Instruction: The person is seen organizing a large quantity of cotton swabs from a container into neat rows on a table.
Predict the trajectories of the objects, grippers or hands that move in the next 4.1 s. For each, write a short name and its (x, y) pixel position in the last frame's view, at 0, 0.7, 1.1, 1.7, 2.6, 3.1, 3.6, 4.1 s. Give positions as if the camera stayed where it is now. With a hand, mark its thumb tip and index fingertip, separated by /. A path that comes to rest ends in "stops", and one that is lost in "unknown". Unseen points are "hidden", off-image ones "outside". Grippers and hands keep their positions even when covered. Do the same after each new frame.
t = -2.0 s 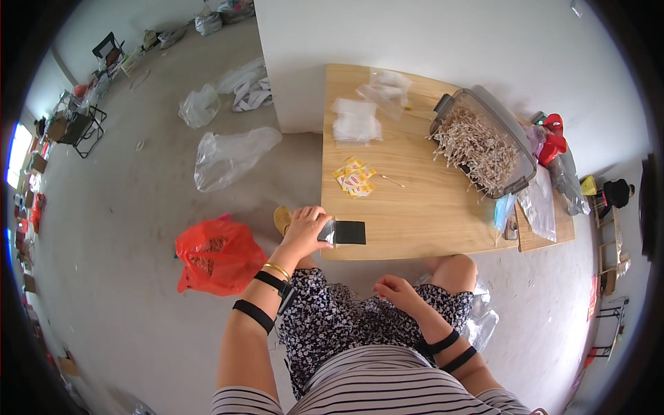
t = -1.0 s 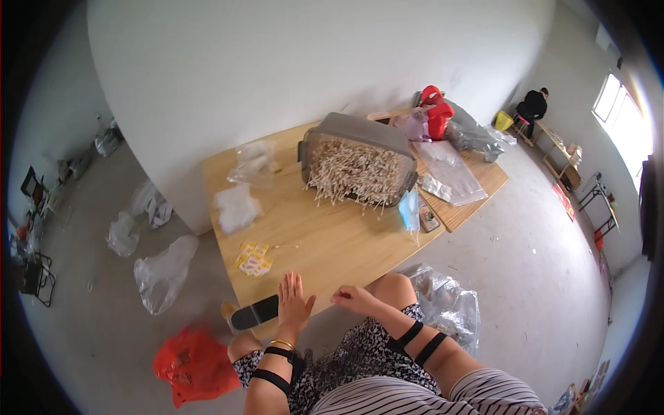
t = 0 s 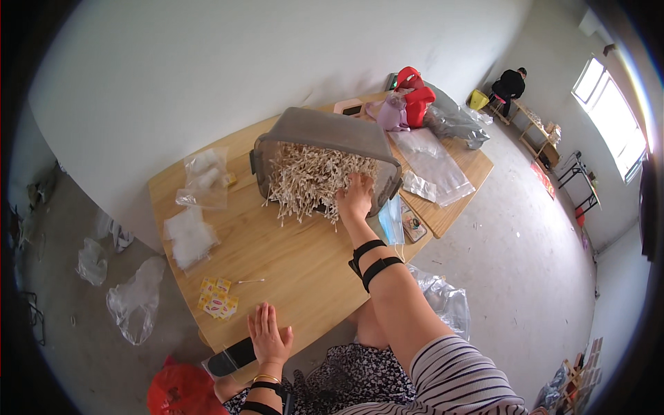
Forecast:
blue face mask: (391, 220) (391, 220) (391, 220) (391, 220) (390, 216) (315, 363) (328, 397) outside
small bunch of cotton swabs: hidden (311, 234) (303, 239) (295, 253) stops
left hand: (288, 330)/(270, 307) (288, 329)/(271, 307) (287, 328)/(270, 306) (290, 329)/(270, 307) (286, 324)/(269, 302) (281, 337)/(316, 320) (272, 385)/(313, 360) (296, 412)/(293, 401)
right hand: (340, 192)/(351, 176) (289, 263)/(282, 252) (332, 248)/(323, 227) (315, 287)/(312, 278) (390, 223)/(394, 224) (361, 386)/(358, 381) (384, 373)/(372, 365) (404, 378)/(394, 375)

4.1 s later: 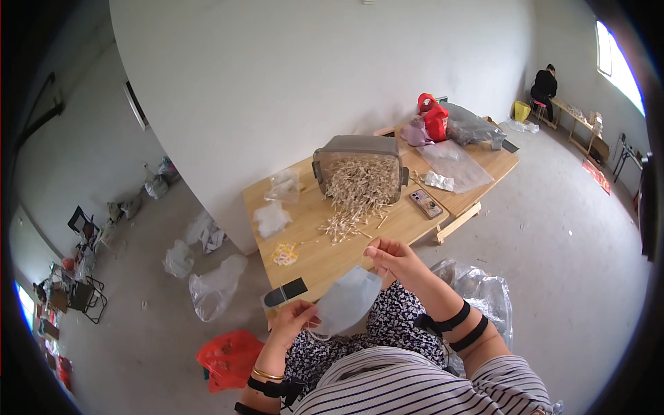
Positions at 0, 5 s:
right hand: (371, 249)/(369, 254) (438, 300)/(440, 302)

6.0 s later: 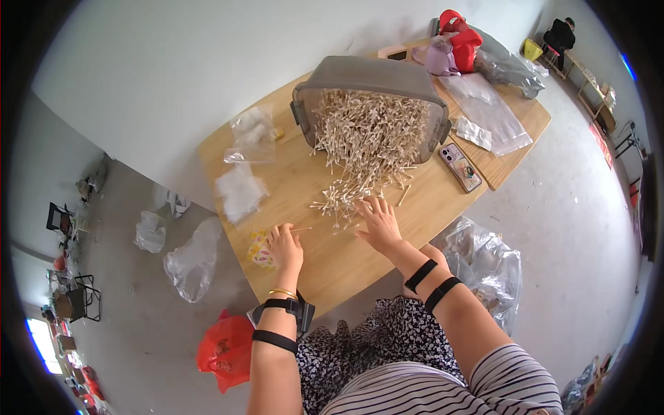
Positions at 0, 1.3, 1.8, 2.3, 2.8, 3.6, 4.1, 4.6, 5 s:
small bunch of cotton swabs: (341, 200) (337, 223) (331, 234) (326, 236) (329, 241) (320, 243) (335, 236) stops
left hand: (295, 236)/(290, 224) (334, 231)/(316, 209) (328, 266)/(304, 222) (313, 256)/(304, 218) (313, 255)/(310, 247) (328, 252)/(310, 230) (331, 251)/(321, 224) (328, 252)/(320, 231) (332, 252)/(318, 229)
right hand: (360, 232)/(359, 206) (351, 235)/(337, 196) (351, 233)/(343, 208) (348, 244)/(340, 215) (348, 237)/(341, 227) (326, 240)/(318, 232) (370, 223)/(364, 204) (371, 198)/(358, 187) (330, 215)/(329, 214)

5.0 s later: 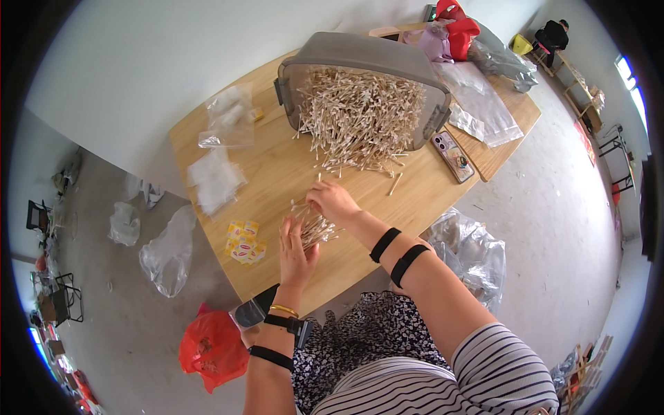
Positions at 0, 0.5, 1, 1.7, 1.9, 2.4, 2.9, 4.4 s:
left hand: (316, 246)/(301, 221) (319, 244)/(288, 212) (283, 221)/(277, 209) (303, 259)/(282, 229) (285, 263)/(278, 249) (274, 251)/(270, 247) (261, 237)/(258, 237) (326, 245)/(296, 213)
right hand: (313, 205)/(313, 204) (323, 207)/(303, 197) (317, 208)/(314, 207) (332, 215)/(325, 208) (329, 216)/(321, 210) (330, 216)/(320, 211) (335, 210)/(327, 205) (354, 173)/(349, 167)

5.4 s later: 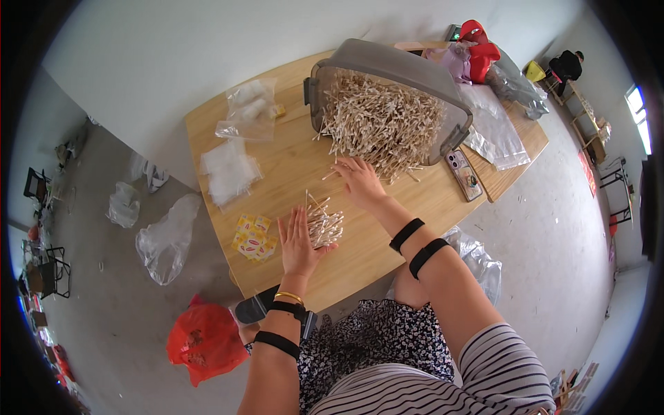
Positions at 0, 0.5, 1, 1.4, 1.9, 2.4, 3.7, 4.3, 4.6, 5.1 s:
small bunch of cotton swabs: (323, 225) (328, 228) (325, 223) (328, 222) (327, 224) (317, 235) (314, 231) stops
left hand: (336, 246)/(303, 208) (337, 247)/(320, 217) (336, 245)/(304, 208) (336, 243)/(312, 210) (336, 242)/(313, 209) (331, 243)/(312, 211) (280, 221)/(278, 223) (303, 251)/(293, 245) (301, 252)/(294, 248) (300, 238)/(298, 238)
right hand: (348, 181)/(335, 168) (325, 184)/(323, 182) (339, 202)/(326, 182) (341, 206)/(330, 196) (371, 175)/(368, 171) (311, 211)/(302, 206) (342, 248)/(339, 236) (329, 244)/(320, 232) (323, 239)/(319, 232) (325, 232)/(324, 228)

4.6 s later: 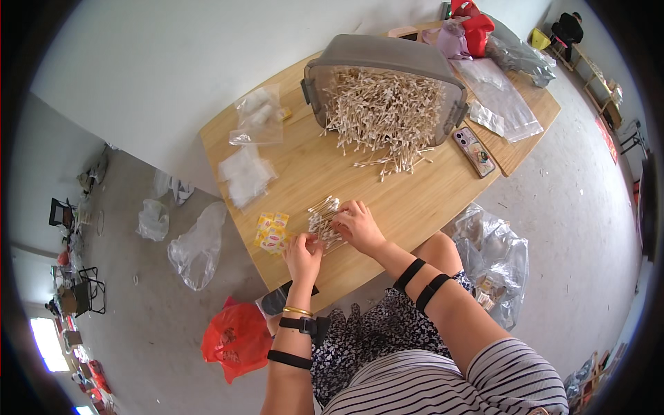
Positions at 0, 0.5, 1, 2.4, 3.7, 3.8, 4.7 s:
left hand: (321, 243)/(313, 240) (318, 230)/(316, 230) (314, 233)/(313, 231) (351, 215)/(326, 192) (341, 241)/(317, 194) (343, 237)/(324, 204) (346, 233)/(320, 202)
right hand: (340, 228)/(335, 222) (341, 222)/(339, 218) (332, 252)/(336, 247) (361, 224)/(364, 220) stops

